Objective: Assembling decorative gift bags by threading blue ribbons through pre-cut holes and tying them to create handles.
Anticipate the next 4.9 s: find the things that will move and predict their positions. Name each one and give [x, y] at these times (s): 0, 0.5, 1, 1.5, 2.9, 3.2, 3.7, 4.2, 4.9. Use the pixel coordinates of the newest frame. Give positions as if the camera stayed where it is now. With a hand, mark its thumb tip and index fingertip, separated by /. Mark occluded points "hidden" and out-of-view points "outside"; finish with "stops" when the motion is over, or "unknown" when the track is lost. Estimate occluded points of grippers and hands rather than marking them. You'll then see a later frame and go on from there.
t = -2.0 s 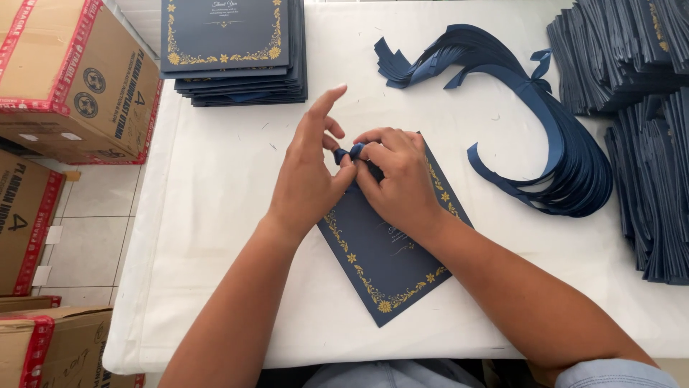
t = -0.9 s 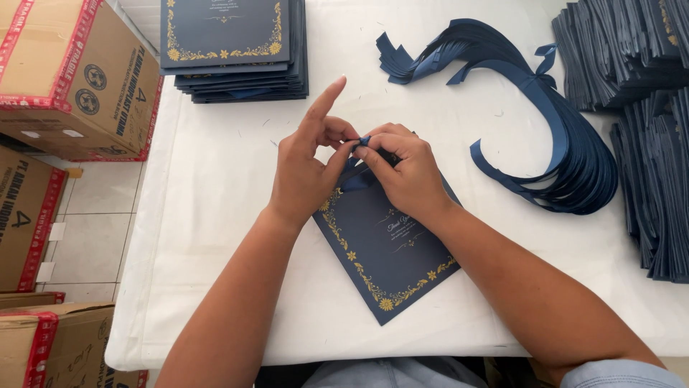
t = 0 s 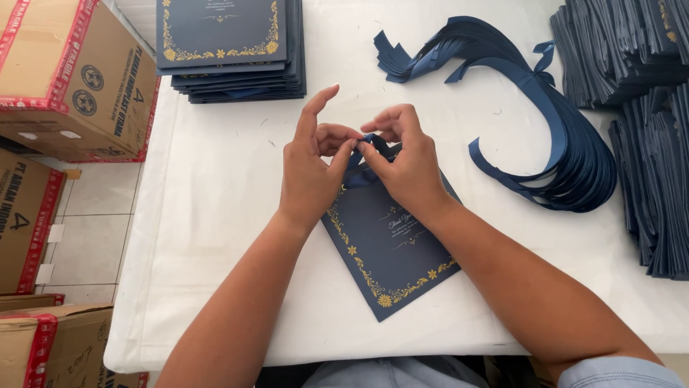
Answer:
navy gift bag with gold floral border: [389, 225] [393, 225] [391, 228] [394, 230] [401, 231] [400, 235] [400, 237] [398, 242] [398, 243]
blue satin ribbon: [362, 160] [362, 162] [361, 164] [365, 168] [372, 174] [371, 180] [372, 181] stops
left hand: [353, 144]/[331, 85] [362, 137]/[354, 118] [356, 144]/[362, 143] [353, 129]/[355, 133] [355, 133]/[358, 127] [354, 134]/[353, 132] [355, 130]/[352, 107] [383, 154]/[387, 156] [377, 154]/[383, 162]
right hand: [359, 142]/[377, 124] [368, 145]/[373, 143] [364, 146]/[370, 146] [362, 143]/[363, 147] [369, 137]/[362, 141] [371, 136]/[364, 146] [374, 134]/[366, 143] [379, 130]/[378, 135] [377, 126]/[379, 129]

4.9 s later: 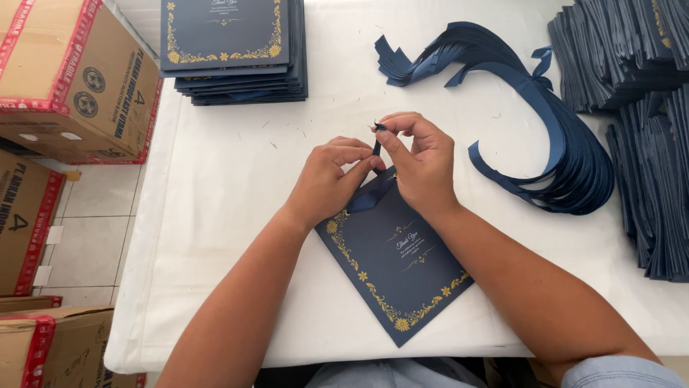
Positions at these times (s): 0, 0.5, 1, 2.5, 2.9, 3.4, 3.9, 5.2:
navy gift bag with gold floral border: [398, 245] [402, 243] [435, 229] [430, 252] [478, 223] [406, 217] [402, 227] [402, 227]
blue satin ribbon: [378, 181] [366, 192] [434, 178] [403, 250] [424, 197] hidden hidden hidden
left hand: [378, 156]/[383, 165] [362, 188]/[330, 183] [367, 271]/[394, 270] [355, 244]/[343, 237] [356, 171]/[348, 131] [375, 185]/[383, 162] [474, 133]/[482, 107] [326, 132]/[352, 125]
right hand: [378, 129]/[380, 132] [385, 180]/[389, 169] [504, 256]/[491, 211] [505, 287]/[569, 156] [556, 291]/[552, 264] [499, 150]/[517, 153] [551, 110]/[558, 115] [426, 207]/[417, 168]

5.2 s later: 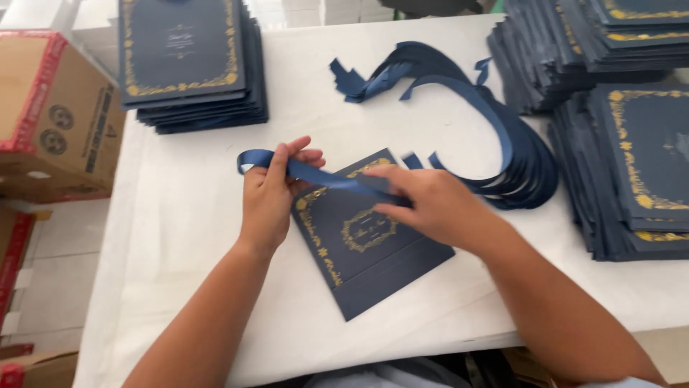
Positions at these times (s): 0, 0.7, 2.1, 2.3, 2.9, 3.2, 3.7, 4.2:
blue satin ribbon: [350, 186] [398, 195] [436, 191] [437, 189] [442, 190] stops
left hand: [282, 147]/[308, 139] [367, 200]/[372, 199] [354, 199]/[355, 185] [351, 200]/[353, 190] [355, 201]/[354, 184] [354, 203]/[356, 189] [351, 203]/[355, 198] [355, 203]/[355, 182]
right hand: [383, 210]/[371, 174] [376, 246]/[379, 173] [358, 199]/[356, 189] [359, 197]/[361, 192] [365, 196]/[364, 196] stops

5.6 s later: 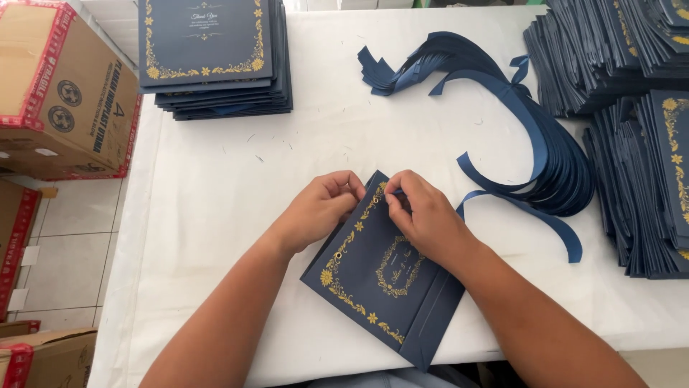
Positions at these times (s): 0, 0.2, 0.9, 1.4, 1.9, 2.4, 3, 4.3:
navy gift bag with gold floral border: [392, 269] [391, 267] [393, 269] [390, 268] [392, 266] [383, 260] [388, 256] [415, 254]
blue satin ribbon: [463, 205] [461, 205] [462, 209] [458, 214] [462, 200] [395, 205] [396, 216] [402, 207]
left hand: [353, 204]/[366, 207] [372, 212]/[369, 205] [376, 215]/[369, 205] [372, 207]/[369, 199] [368, 196]/[362, 189] [299, 165]/[299, 156] [370, 202]/[378, 180] [389, 215]/[383, 194]
right hand: [387, 194]/[392, 196] [384, 197]/[386, 197] [381, 200]/[385, 201] [379, 205]/[381, 207] [393, 186]/[373, 171] [377, 177]/[378, 176] [400, 225]/[392, 172] [372, 227]/[367, 194]

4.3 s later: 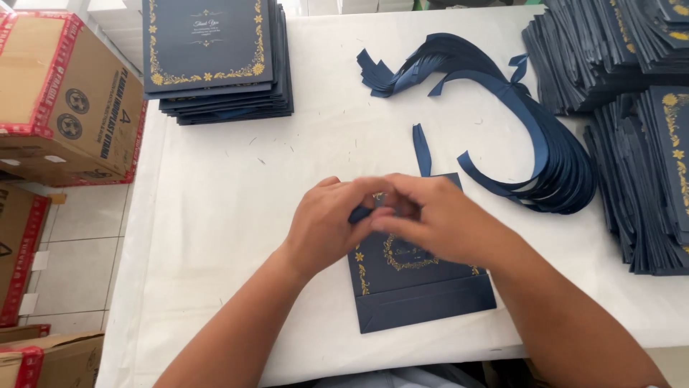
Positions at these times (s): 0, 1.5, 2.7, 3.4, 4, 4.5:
left hand: [391, 214]/[384, 194] [369, 196]/[371, 188] [362, 187]/[369, 172] [370, 194]/[371, 186] [367, 203]/[371, 198] [364, 200]/[373, 192]
right hand: [374, 226]/[368, 195] [379, 195]/[378, 186] [385, 189]/[384, 191] [383, 192]/[379, 192] [380, 199]/[382, 200] [377, 196]/[378, 199]

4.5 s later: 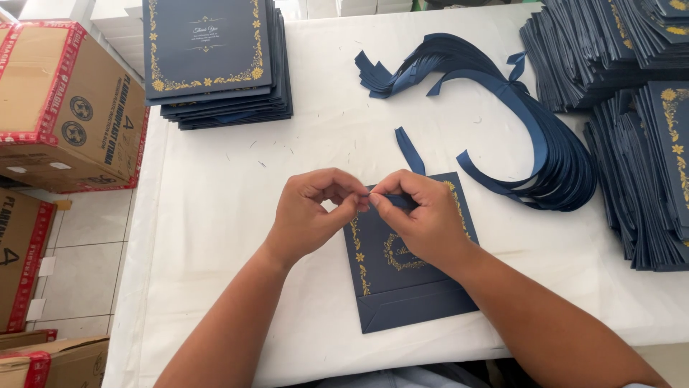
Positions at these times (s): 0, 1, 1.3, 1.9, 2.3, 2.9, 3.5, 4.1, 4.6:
blue satin ribbon: [404, 200] [406, 193] [434, 195] [429, 192] [427, 190] [426, 187] [425, 186] [414, 186] [378, 224]
left hand: [360, 200]/[369, 192] [366, 215]/[359, 176] [362, 211]/[357, 197] [340, 208]/[365, 205] [348, 207]/[363, 204] [354, 209]/[365, 205] [352, 211]/[364, 204] [350, 217]/[356, 203] [322, 187]/[333, 170]
right hand: [373, 197]/[374, 200] [381, 190]/[386, 193] [369, 201]/[374, 203] [365, 208]/[371, 209] [363, 208]/[370, 210] [365, 208]/[371, 210] [362, 210]/[369, 210] [355, 217]/[359, 216] [374, 198]/[374, 205]

